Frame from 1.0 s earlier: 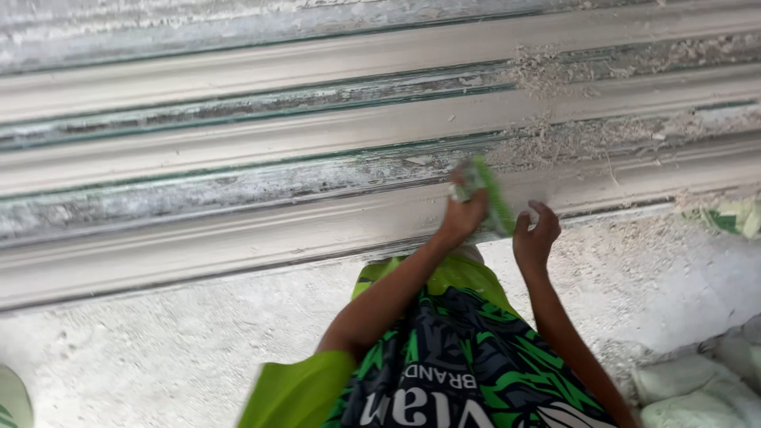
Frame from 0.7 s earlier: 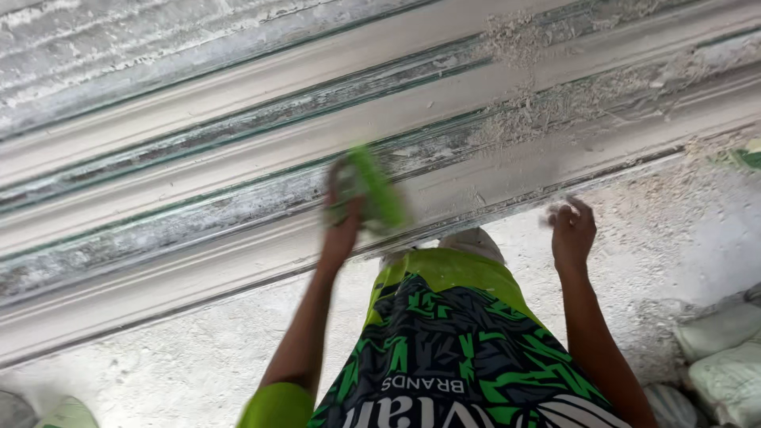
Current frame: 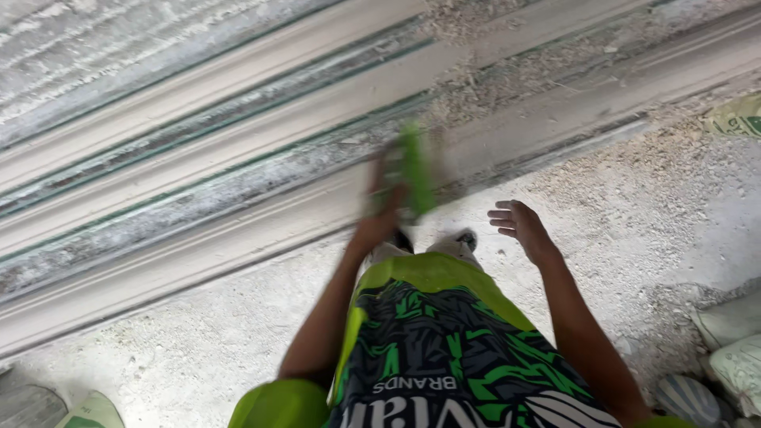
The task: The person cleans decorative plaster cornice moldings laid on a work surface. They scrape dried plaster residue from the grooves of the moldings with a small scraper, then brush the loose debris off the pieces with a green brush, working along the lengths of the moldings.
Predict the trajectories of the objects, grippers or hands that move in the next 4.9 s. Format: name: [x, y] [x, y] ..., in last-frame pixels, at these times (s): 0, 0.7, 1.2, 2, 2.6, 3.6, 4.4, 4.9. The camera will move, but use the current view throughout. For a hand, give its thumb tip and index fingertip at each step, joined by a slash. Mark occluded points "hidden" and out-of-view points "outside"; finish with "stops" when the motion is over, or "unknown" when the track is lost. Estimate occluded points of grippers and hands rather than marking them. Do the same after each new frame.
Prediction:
green scrub brush: [405, 174] [522, 176] [425, 206] [550, 172] [502, 192] [672, 143] [513, 121] [345, 177]
left hand: [397, 187]/[383, 150] [510, 181]/[490, 141] [417, 213]/[436, 209] [534, 173]/[556, 179] [508, 197]/[522, 194] [631, 147]/[670, 137] [516, 152]/[512, 104] [332, 157]/[310, 163]
right hand: [514, 199]/[494, 204] [561, 165]/[522, 168] [532, 205]/[506, 204] [545, 221]/[525, 214] [536, 222]/[519, 214] [555, 225]/[540, 217] [547, 152]/[565, 144] [598, 99]/[609, 76]

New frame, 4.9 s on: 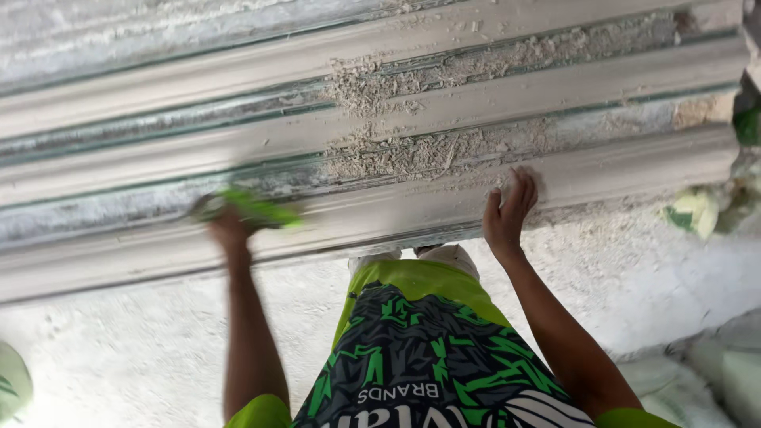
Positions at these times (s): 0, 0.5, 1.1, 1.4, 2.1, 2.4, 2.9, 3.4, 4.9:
green scrub brush: [250, 208] [302, 170] [368, 147] [335, 163] [421, 122] [425, 108] [451, 113] [325, 90] [492, 24]
left hand: [235, 190]/[216, 187] [287, 176]/[256, 149] [356, 161]/[329, 129] [324, 157]/[294, 142] [407, 113]/[378, 94] [406, 112]/[379, 75] [430, 105]/[410, 81] [325, 95]/[289, 77] [478, 14]/outside
right hand: [495, 187]/[510, 168] [508, 144]/[514, 121] [517, 147]/[523, 119] [508, 147]/[515, 121] [515, 142]/[524, 115] [552, 120]/[569, 92] [506, 67]/[503, 63] [511, 49]/[523, 22] [555, 53]/[562, 29]

